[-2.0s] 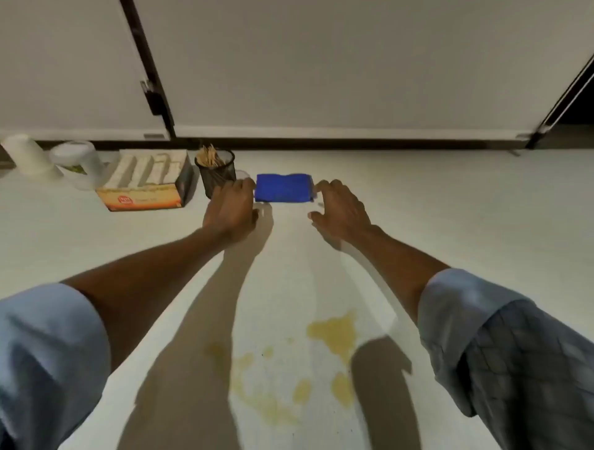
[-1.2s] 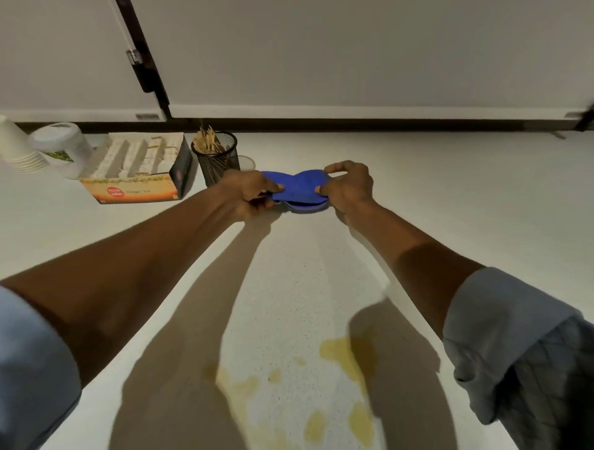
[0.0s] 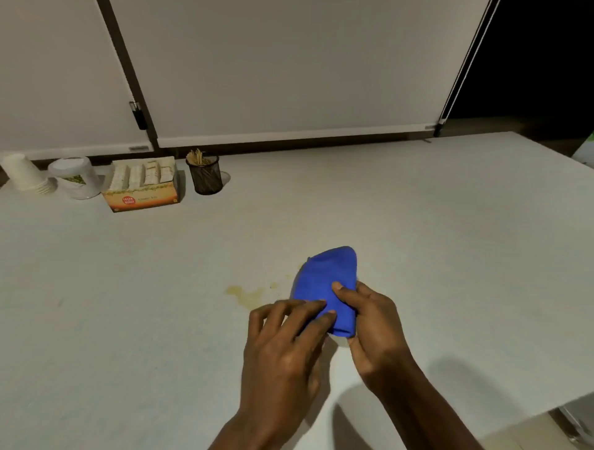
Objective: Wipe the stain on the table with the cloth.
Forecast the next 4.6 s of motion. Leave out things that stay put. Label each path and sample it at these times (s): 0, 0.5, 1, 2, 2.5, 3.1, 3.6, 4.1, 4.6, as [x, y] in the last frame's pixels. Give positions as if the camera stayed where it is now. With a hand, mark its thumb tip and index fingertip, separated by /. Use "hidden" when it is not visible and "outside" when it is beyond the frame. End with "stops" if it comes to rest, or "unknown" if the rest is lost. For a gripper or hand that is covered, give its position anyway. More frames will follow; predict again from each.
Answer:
folded blue cloth: [327, 289] [362, 301] [372, 291] [323, 296] [293, 288] [256, 305] [262, 308] [247, 307] [232, 307]
left hand: [314, 340]/[326, 314] [319, 382]/[295, 355] [307, 399]/[277, 372] [266, 399]/[220, 374] [253, 393]/[205, 366] [249, 387]/[196, 353] [251, 377]/[200, 341] [235, 365]/[181, 338] [232, 369]/[185, 339]
right hand: [336, 285]/[326, 278] [366, 331]/[347, 307] [381, 320]/[358, 289] [334, 331]/[313, 299] [299, 318]/[281, 287] [271, 333]/[243, 303] [283, 349]/[250, 315] [268, 347]/[236, 315] [242, 344]/[217, 309]

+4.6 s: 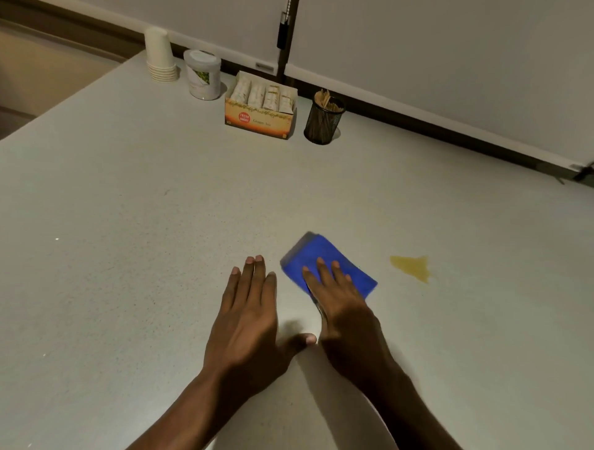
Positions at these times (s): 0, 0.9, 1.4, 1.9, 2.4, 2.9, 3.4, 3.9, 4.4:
folded blue cloth: [328, 271] [398, 310] [434, 311] [435, 291] [432, 279] [409, 289] [409, 303] [388, 293] [377, 283]
left hand: [316, 332]/[268, 278] [369, 354]/[329, 276] [374, 348]/[328, 278] [373, 349]/[327, 283] [374, 349]/[329, 280] [372, 351]/[317, 277] [362, 347]/[305, 278] [349, 344]/[288, 277] [331, 331]/[270, 261]
right hand: [318, 308]/[310, 265] [389, 345]/[381, 302] [414, 340]/[419, 304] [417, 312]/[417, 282] [417, 294]/[414, 269] [393, 312]/[391, 281] [389, 328]/[389, 293] [366, 317]/[368, 283] [360, 308]/[360, 272]

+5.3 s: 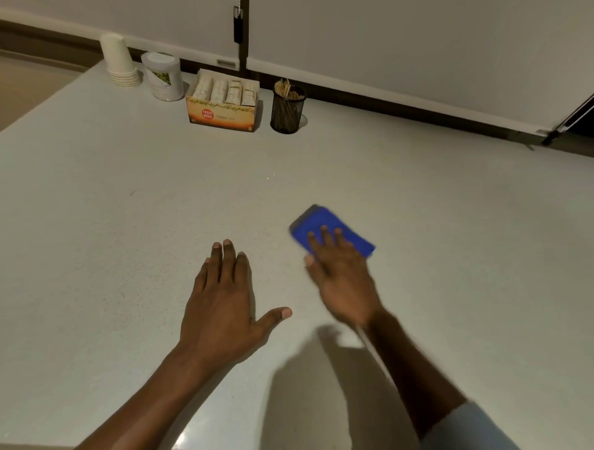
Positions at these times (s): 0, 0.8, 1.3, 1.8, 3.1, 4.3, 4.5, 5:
folded blue cloth: [330, 237] [306, 253] [344, 268] [291, 266] [299, 280] [396, 214] [342, 242] [417, 213]
left hand: [292, 305]/[241, 249] [287, 302]/[234, 244] [285, 301]/[234, 242] [277, 299]/[225, 243] [287, 302]/[236, 240] [328, 315]/[269, 251] stops
right hand: [309, 256]/[313, 230] [294, 280]/[289, 252] [313, 300]/[324, 263] [273, 297]/[271, 264] [276, 317]/[274, 282] [367, 213]/[373, 208] [316, 264]/[322, 236] [391, 208]/[395, 203]

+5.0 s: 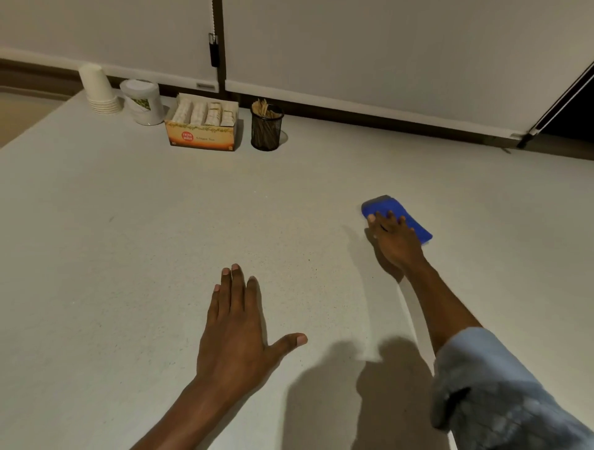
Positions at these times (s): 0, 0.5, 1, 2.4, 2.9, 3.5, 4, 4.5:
folded blue cloth: [396, 222] [378, 269] [317, 272] [272, 277] [348, 280] [344, 255] [372, 204] [314, 268]
left hand: [308, 332]/[247, 268] [301, 333]/[246, 269] [268, 328]/[212, 271] [243, 314]/[194, 261] [295, 327]/[246, 268] [298, 327]/[247, 269] [308, 330]/[252, 267] [308, 332]/[252, 268]
right hand: [370, 218]/[376, 214] [358, 288]/[361, 262] [306, 298]/[302, 271] [264, 312]/[256, 284] [331, 309]/[332, 278] [324, 280]/[326, 251] [351, 209]/[354, 199] [309, 299]/[298, 270]

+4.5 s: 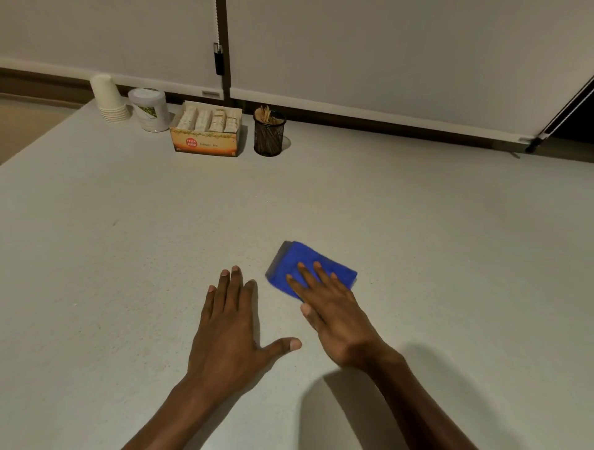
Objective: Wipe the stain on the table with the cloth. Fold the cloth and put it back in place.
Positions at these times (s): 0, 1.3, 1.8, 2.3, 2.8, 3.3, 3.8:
folded blue cloth: [311, 273] [311, 304] [313, 248] [327, 163] [314, 145] stops
left hand: [302, 338]/[249, 272] [276, 287]/[276, 273] [281, 226]/[278, 225] [313, 171]/[300, 177] [309, 160]/[297, 162] [299, 163]/[300, 162] [302, 170]/[298, 153]
right hand: [306, 304]/[295, 275] [352, 291]/[355, 278] [342, 266]/[342, 254] [345, 151]/[351, 145] [323, 133]/[329, 121] [315, 160]/[318, 148] [320, 158]/[324, 149]

